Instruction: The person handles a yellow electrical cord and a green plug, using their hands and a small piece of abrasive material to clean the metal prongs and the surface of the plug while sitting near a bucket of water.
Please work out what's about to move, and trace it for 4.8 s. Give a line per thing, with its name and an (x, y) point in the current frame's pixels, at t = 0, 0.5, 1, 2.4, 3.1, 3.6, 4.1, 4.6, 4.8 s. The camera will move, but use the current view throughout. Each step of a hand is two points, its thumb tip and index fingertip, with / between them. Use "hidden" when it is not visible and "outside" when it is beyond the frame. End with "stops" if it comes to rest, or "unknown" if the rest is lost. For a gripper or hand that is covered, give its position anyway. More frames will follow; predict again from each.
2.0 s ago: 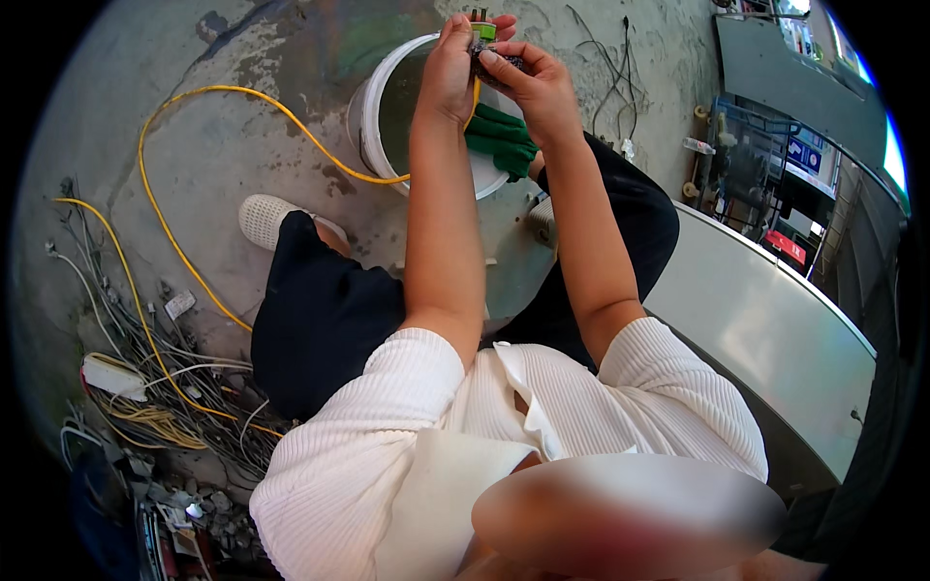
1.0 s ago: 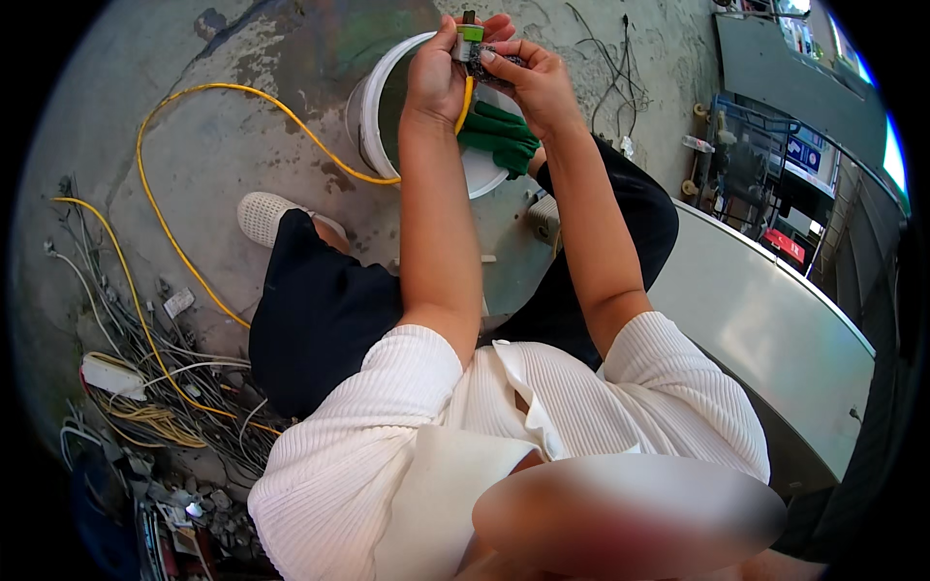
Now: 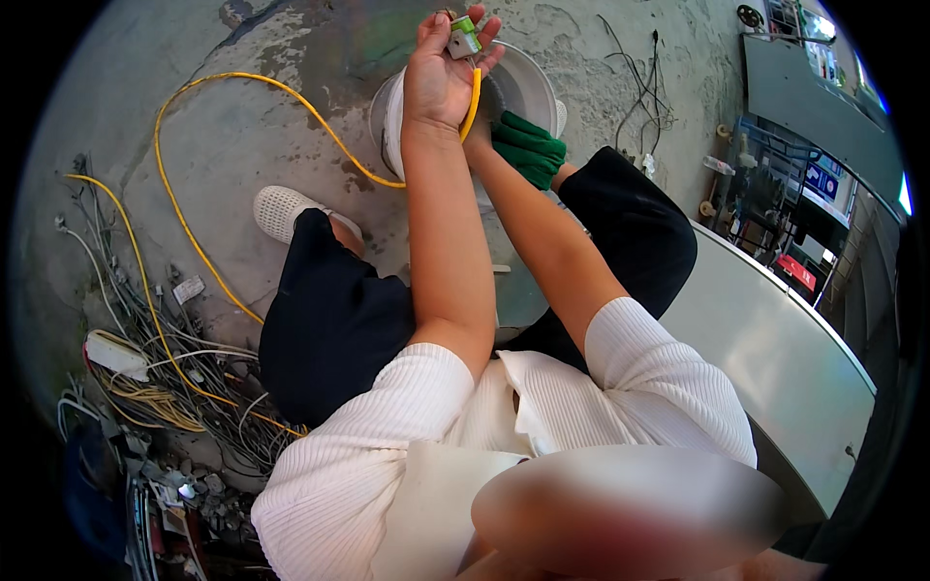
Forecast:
green plug with yellow cord: (464, 38) (514, 32) (493, 34) (469, 34) (466, 40) (514, 45) (552, 55) (525, 46) (517, 58)
steel wool scrubber: (526, 70) (524, 67) (522, 54) (526, 65) (489, 115) (553, 73) (586, 92) (598, 99) (593, 115)
left hand: (440, 18)/(451, 13) (500, 26)/(496, 21) (466, 15)/(488, 3) (428, 16)/(459, 11) (446, 21)/(467, 17) (499, 22)/(523, 28) (541, 26)/(563, 31) (525, 9)/(528, 23) (509, 11)/(535, 41)
right hand: (443, 117)/(450, 109) (506, 61)/(512, 51) (498, 43)/(511, 41) (518, 56)/(520, 52) (472, 114)/(475, 109) (535, 59)/(536, 57) (577, 79)/(573, 72) (598, 91)/(592, 76) (585, 102)/(581, 87)

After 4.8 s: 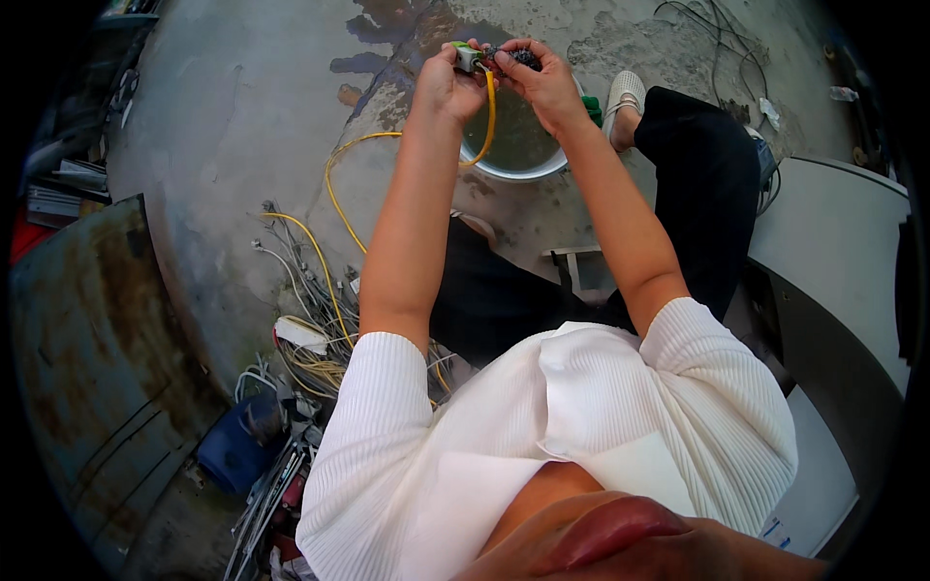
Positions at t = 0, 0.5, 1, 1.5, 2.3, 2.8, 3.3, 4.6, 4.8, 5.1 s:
green plug with yellow cord: (466, 58) (458, 45) (463, 41) (450, 32) (436, 50) (415, 43) (447, 46) stops
steel wool scrubber: (520, 60) (493, 49) (504, 43) (490, 40) (492, 82) (499, 72) (509, 61) (489, 45) stops
left hand: (437, 38)/(467, 41) (439, 26)/(468, 30) (434, 22)/(466, 25) (427, 18)/(465, 18) (413, 29)/(431, 35) (382, 31)/(419, 25) (424, 35)/(459, 32) (431, 29)/(460, 17) stops
right hand: (497, 56)/(498, 49) (466, 52)/(474, 41) (472, 40)/(478, 37) (461, 40)/(471, 34) (474, 75)/(479, 77) (511, 146)/(508, 138) (485, 68)/(491, 58) (462, 47)/(466, 42) (457, 48)/(462, 43) (465, 43)/(467, 43)

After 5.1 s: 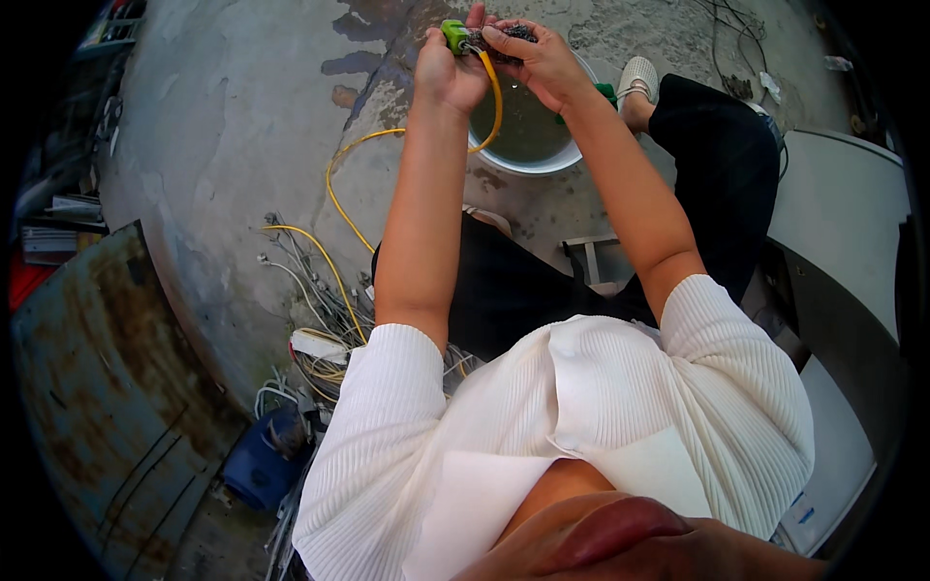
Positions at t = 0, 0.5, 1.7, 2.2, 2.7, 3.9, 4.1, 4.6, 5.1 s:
green plug with yellow cord: (456, 36) (458, 38) (424, 50) (451, 39) (456, 40) (447, 34) (452, 35) (447, 38) (467, 44)
steel wool scrubber: (513, 38) (506, 50) hidden (546, 80) (501, 37) (489, 54) (496, 40) (496, 43) (541, 85)
left hand: (436, 20)/(473, 6) (428, 29)/(466, 22) (382, 38)/(414, 27) (421, 29)/(459, 24) (434, 27)/(474, 22) (433, 25)/(459, 12) (432, 27)/(460, 12) (428, 27)/(459, 13) (408, 41)/(450, 32)
right hand: (486, 35)/(486, 35) (475, 54)/(484, 42) (509, 140)/(503, 130) (527, 87)/(534, 80) (470, 39)/(473, 37) (463, 41)/(473, 38) (469, 36)/(478, 35) (463, 37)/(470, 37) (510, 86)/(517, 88)

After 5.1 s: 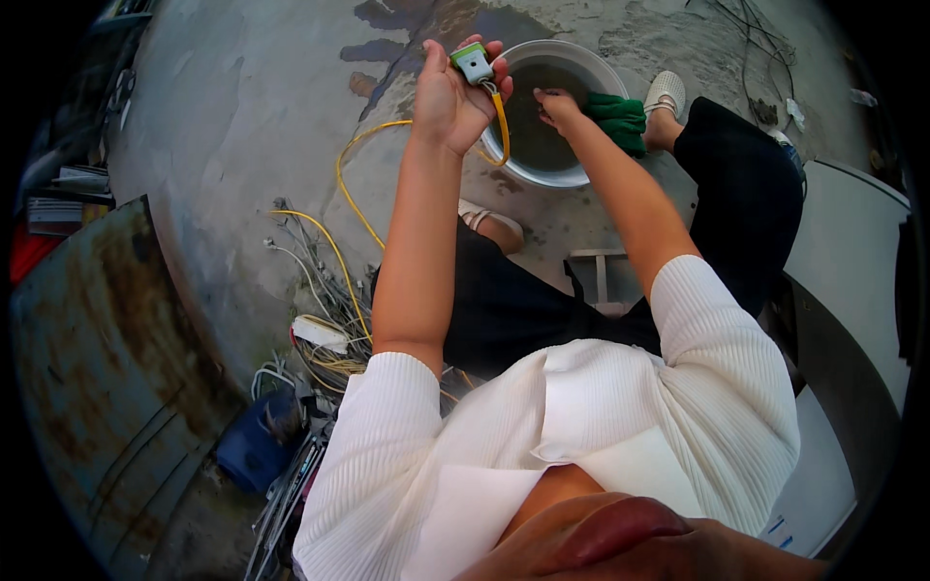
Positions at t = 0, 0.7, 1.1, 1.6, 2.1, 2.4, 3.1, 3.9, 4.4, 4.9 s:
green plug with yellow cord: (472, 64) (464, 71) (476, 67) (491, 68) (463, 78) (464, 79) (449, 63) (462, 68) (481, 76) (482, 70)
steel wool scrubber: (545, 100) (527, 84) (497, 95) (520, 49) (479, 73) (493, 65) (490, 73) (486, 83) (504, 62) (508, 52)
left hand: (412, 59)/(455, 51) (436, 59)/(463, 52) (451, 57)/(475, 48) (456, 58)/(475, 46) (441, 61)/(464, 49) (432, 67)/(460, 53) (425, 57)/(454, 57) (447, 61)/(475, 58) (452, 55)/(483, 52) (450, 57)/(483, 49)
right hand: (513, 101)/(521, 102) (518, 89)/(525, 69) (488, 87)/(485, 75) (493, 51)/(491, 44) (465, 68)/(461, 60) (485, 61)/(483, 54) (527, 154)/(521, 146) (480, 79)/(474, 68) (485, 61)/(483, 53) (488, 50)/(485, 45)

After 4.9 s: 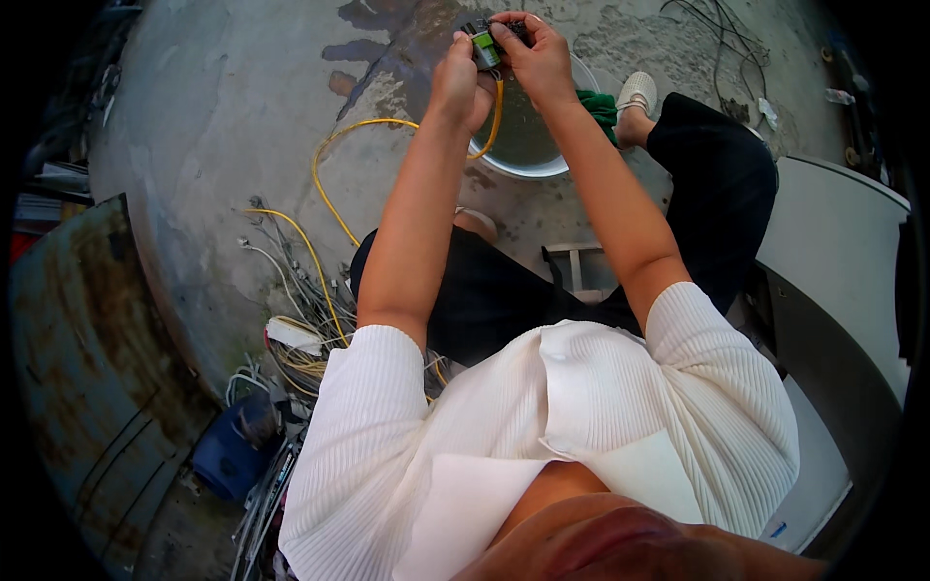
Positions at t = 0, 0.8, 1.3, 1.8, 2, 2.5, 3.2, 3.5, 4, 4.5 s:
green plug with yellow cord: (485, 49) (467, 47) (469, 36) (458, 44) (473, 48) (471, 56) (467, 47) (473, 48) (451, 45) (470, 46)
steel wool scrubber: (513, 33) (511, 97) (524, 90) (539, 82) (520, 39) (485, 48) (501, 39) (519, 30) (497, 153) (502, 37)
left hand: (455, 34)/(488, 29) (439, 23)/(468, 31) (429, 19)/(476, 21) (433, 32)/(472, 23) (448, 33)/(480, 28) (452, 36)/(479, 26) (439, 28)/(465, 20) (432, 34)/(467, 28) (416, 22)/(453, 30) (444, 33)/(483, 35)
right hand: (493, 30)/(491, 25) (499, 95)/(498, 89) (523, 134)/(517, 126) (529, 88)/(527, 77) (509, 39)/(504, 28) (482, 41)/(474, 29) (481, 39)/(477, 29) (498, 34)/(495, 25) (504, 142)/(499, 132) (485, 42)/(488, 29)

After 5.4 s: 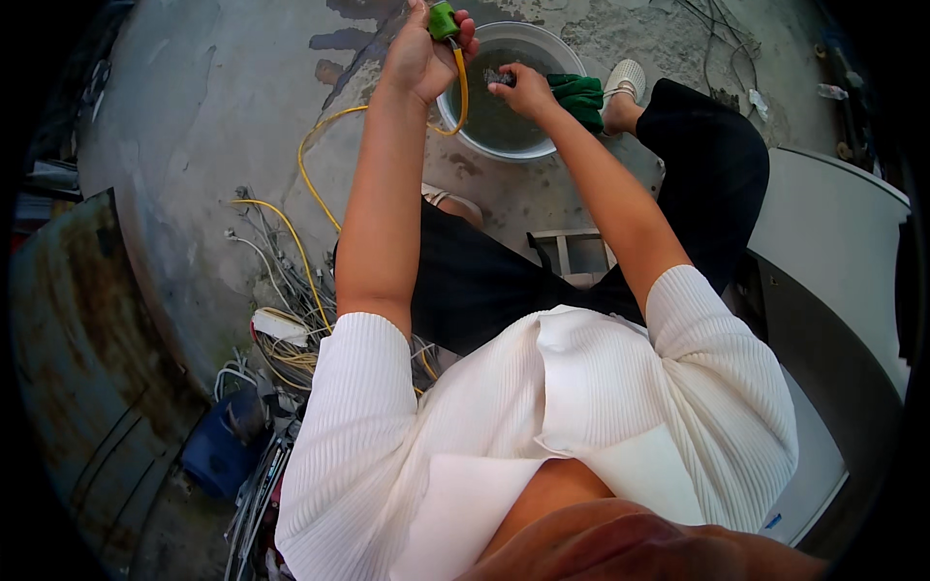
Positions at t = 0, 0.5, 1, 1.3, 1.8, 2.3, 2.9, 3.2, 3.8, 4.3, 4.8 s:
green plug with yellow cord: (442, 20) (378, 16) (432, 50) (447, 64) (482, 91) (463, 70) (502, 89) (455, 100) (499, 127) (512, 130) (474, 94)
steel wool scrubber: (501, 78) (446, 72) (489, 13) outside (499, 36) (487, 87) (518, 34) (521, 64) hidden hidden (503, 75)
left hand: (414, 7)/(448, 7) outside (406, 24)/(428, 24) (470, 30)/(474, 29) (498, 63)/(499, 58) (474, 62)/(473, 56) (512, 88)/(500, 90) (462, 75)/(464, 79) (501, 95)/(517, 100) (517, 94)/(537, 100) (482, 95)/(487, 98)
right hand: (490, 73)/(502, 64) (448, 48)/(422, 67) outside outside (491, 101)/(499, 90) (488, 87)/(478, 80) (509, 24)/(509, 21) (511, 59)/(508, 55) (477, 147)/(476, 142) (500, 125)/(499, 117) (500, 75)/(495, 69)

